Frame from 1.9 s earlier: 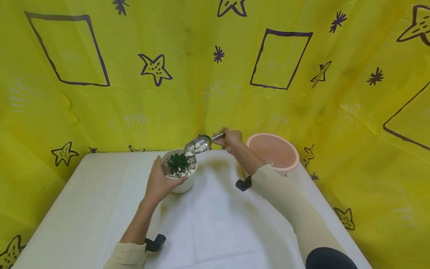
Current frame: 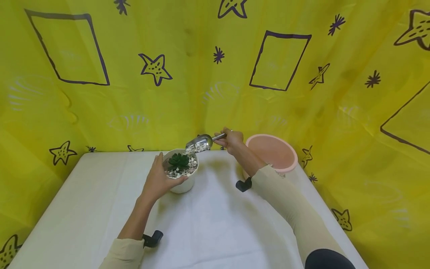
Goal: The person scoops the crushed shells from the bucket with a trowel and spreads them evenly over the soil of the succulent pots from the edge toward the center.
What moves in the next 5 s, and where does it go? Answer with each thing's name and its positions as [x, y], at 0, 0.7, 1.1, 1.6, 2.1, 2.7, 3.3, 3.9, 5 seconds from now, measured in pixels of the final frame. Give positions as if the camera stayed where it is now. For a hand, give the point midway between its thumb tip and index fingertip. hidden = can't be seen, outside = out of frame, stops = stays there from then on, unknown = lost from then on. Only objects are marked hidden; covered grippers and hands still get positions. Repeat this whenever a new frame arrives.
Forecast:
right hand: [226, 130] [225, 130] [224, 130] [224, 130] [224, 130] [223, 128] [222, 127] [223, 127] [219, 122]

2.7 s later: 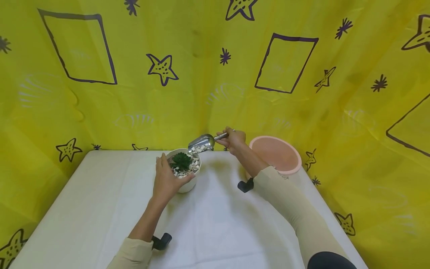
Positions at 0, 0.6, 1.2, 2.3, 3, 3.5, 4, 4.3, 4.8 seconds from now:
metal scoop trowel: [204, 143] [203, 142] [204, 142] [203, 141] [206, 137] [220, 142] [247, 138] [260, 137] [269, 139]
right hand: [228, 129] [226, 128] [228, 128] [224, 123] [226, 118] [241, 123] [272, 120] [287, 120] [292, 121]

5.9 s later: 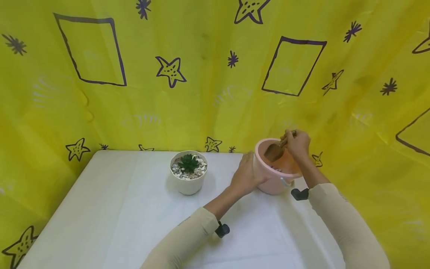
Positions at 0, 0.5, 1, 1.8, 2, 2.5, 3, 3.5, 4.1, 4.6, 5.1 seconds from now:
metal scoop trowel: [275, 151] [273, 156] [270, 158] [270, 160] [270, 160] [270, 161] [271, 162] [271, 163] [273, 164] [272, 163] [274, 159]
right hand: [289, 134] [286, 139] [284, 143] [284, 147] [284, 148] [281, 149] [282, 152] [281, 152] [280, 154] [284, 152] [290, 147]

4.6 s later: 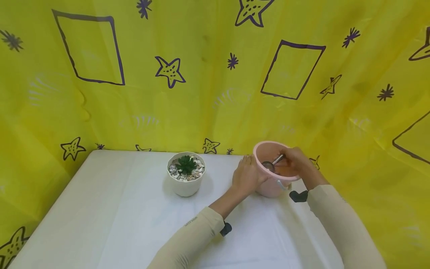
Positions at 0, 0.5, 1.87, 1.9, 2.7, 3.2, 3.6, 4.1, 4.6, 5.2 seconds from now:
metal scoop trowel: [270, 165] [272, 162] [277, 154] [277, 154] [283, 152] [284, 152] [284, 151] [277, 146] [264, 140] [238, 139]
left hand: [266, 165] [266, 166] [266, 165] [266, 165] [267, 163] [266, 163] [255, 161] [234, 158] [210, 155] [188, 164]
right hand: [282, 155] [288, 150] [300, 147] [300, 147] [306, 149] [308, 149] [308, 148] [301, 144] [286, 136] [258, 132]

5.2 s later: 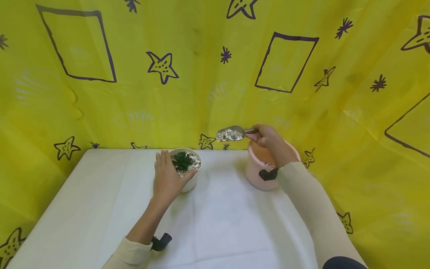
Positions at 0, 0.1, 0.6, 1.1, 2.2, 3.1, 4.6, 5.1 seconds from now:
metal scoop trowel: [233, 134] [231, 134] [221, 138] [214, 141] [208, 146] [206, 143] stops
right hand: [253, 127] [251, 128] [243, 130] [235, 132] [230, 132] [228, 129] stops

